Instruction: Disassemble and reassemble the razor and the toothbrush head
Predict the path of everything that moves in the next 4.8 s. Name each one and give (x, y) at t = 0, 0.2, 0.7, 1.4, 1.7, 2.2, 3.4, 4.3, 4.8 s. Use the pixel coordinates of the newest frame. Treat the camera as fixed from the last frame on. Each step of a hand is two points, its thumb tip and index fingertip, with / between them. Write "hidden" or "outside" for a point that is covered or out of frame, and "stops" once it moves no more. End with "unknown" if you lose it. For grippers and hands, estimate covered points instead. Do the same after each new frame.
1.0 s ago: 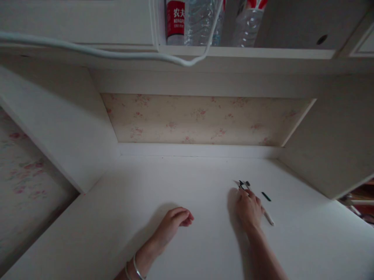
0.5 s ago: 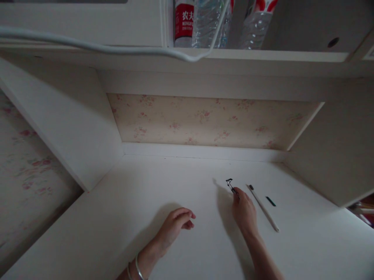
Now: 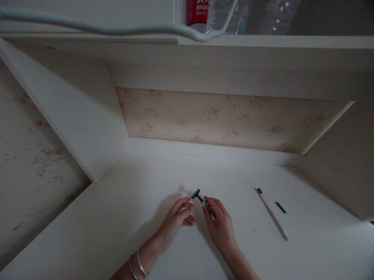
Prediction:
black and silver razor: (205, 204) (202, 207) (200, 211) (201, 222) (201, 222) (194, 219) (136, 176) (137, 176) (135, 179)
white toothbrush with dark bristles: (273, 214) (273, 214) (273, 214) (273, 214) (273, 214) (273, 214) (214, 197) (154, 181) (144, 187)
left hand: (191, 207)/(192, 201) (191, 206)/(191, 198) (190, 205)/(191, 198) (191, 211)/(195, 201) (191, 211)/(195, 202) (184, 203)/(187, 197) (138, 176)/(136, 169) (139, 175)/(138, 171) (136, 180)/(136, 178)
right hand: (206, 207)/(202, 198) (203, 209)/(199, 199) (198, 214)/(195, 207) (200, 206)/(193, 220) (200, 207)/(193, 220) (202, 205)/(194, 210) (218, 203)/(215, 204) (152, 190)/(155, 180) (141, 191)/(144, 187)

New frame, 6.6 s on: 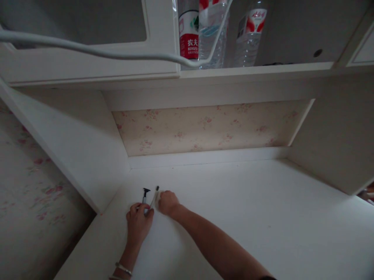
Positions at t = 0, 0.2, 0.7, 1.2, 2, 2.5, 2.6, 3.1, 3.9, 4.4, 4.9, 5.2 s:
small green razor cartridge: (211, 198) (195, 199) (157, 200) stops
left hand: (150, 209)/(149, 208) (149, 210)/(148, 210) (149, 208)/(146, 209) (152, 209)/(147, 209) (215, 222)/(215, 227) (219, 233)/(217, 227) (221, 234)/(218, 227) (221, 234)/(219, 229) (224, 239)/(221, 233) stops

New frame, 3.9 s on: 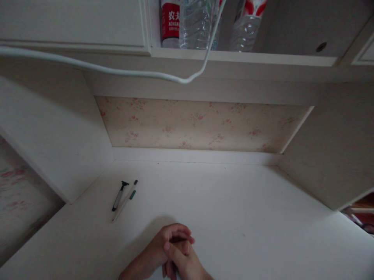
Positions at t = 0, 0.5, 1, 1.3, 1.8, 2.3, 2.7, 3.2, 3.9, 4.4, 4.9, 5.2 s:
right hand: (168, 241)/(170, 278) (167, 241)/(170, 276) (167, 241)/(170, 276) (167, 241)/(169, 275) (167, 241)/(170, 276) (167, 241)/(169, 277) (167, 240)/(170, 276) (167, 241)/(169, 276) (168, 240)/(170, 276) (167, 240)/(167, 274) stops

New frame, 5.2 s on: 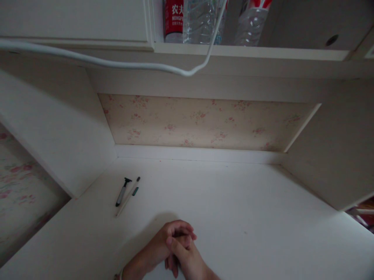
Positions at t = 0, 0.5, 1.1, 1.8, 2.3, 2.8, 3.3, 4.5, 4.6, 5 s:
left hand: (190, 237)/(192, 233) (191, 238)/(193, 233) (190, 237)/(192, 233) (190, 238)/(192, 233) (190, 237)/(192, 233) (191, 236)/(195, 240) stops

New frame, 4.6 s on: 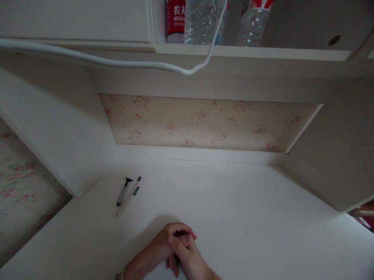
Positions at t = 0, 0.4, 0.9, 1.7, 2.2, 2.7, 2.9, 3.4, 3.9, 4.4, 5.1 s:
black and silver razor: (123, 192) (123, 192) (123, 192) (123, 192) (123, 192) (123, 189) (123, 189) (121, 185) (158, 202) (185, 220) (192, 225)
left hand: (192, 235)/(194, 239) (192, 235)/(194, 240) (192, 235)/(194, 240) (192, 234)/(195, 239) (147, 199)/(148, 202) (126, 190)/(122, 191) (128, 189)/(124, 193) (124, 185)/(119, 186) (164, 202)/(166, 200) (187, 221)/(191, 215) (192, 229)/(195, 220)
right hand: (171, 234)/(170, 267) (170, 234)/(171, 266) (170, 234)/(170, 266) (171, 232)/(172, 268) (165, 244)/(167, 275) (161, 249)/(165, 277) (161, 249)/(165, 277) (161, 250)/(163, 279) (161, 250)/(163, 277) (189, 221)/(188, 238) (192, 217)/(188, 210)

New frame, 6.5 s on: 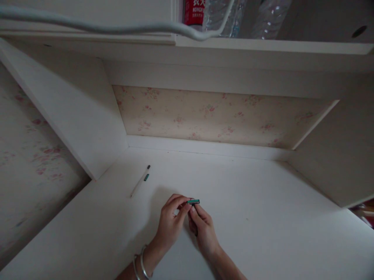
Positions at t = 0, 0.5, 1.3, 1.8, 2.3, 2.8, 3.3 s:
black and silver razor: (193, 210) (195, 209) (194, 207) (194, 207) (194, 205) (199, 211) (198, 222)
left hand: (189, 204)/(193, 200) (190, 205)/(194, 200) (188, 201)/(192, 204) (188, 202)/(189, 208) (189, 202)/(192, 201) (188, 203)/(191, 195) (186, 205)/(195, 201)
right hand: (192, 207)/(187, 209) (192, 207)/(188, 210) (192, 208)/(186, 204) (194, 211)/(189, 201) (195, 211)/(192, 198) (192, 209)/(189, 199) (197, 205)/(191, 219)

